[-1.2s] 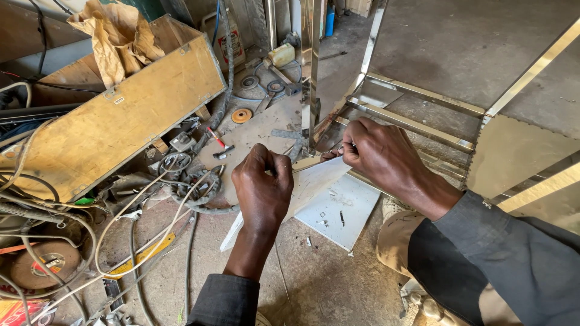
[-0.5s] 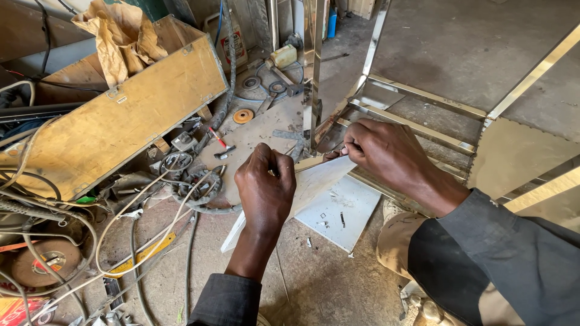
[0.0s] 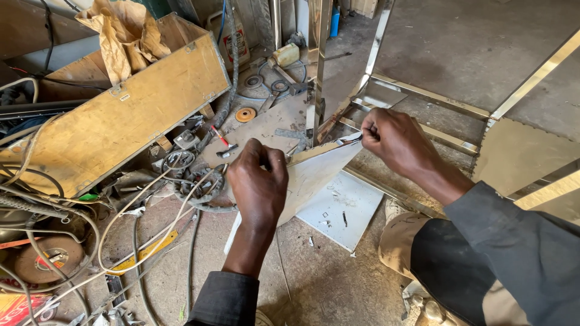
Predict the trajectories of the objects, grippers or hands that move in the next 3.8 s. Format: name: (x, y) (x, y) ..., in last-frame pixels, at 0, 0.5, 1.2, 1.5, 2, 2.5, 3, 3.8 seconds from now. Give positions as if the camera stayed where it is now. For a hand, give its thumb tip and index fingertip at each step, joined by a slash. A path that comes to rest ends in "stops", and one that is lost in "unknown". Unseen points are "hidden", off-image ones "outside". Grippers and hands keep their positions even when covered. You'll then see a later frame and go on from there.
white panel with metal edge: (299, 183) (301, 181) (295, 189) (289, 195) (297, 188) stops
left hand: (264, 150)/(274, 162) (260, 160)/(262, 140) (264, 173)/(269, 162) (262, 166)/(271, 163) (274, 168)/(284, 167) (276, 167)/(285, 170) (274, 168)/(282, 167) (295, 182)/(294, 176)
right hand: (368, 135)/(369, 137) (353, 136)/(351, 133) (313, 170)/(301, 160) (298, 179)/(290, 175) (305, 175)/(301, 172) (304, 176)/(307, 175) (303, 175)/(296, 173) (298, 169)/(302, 173)

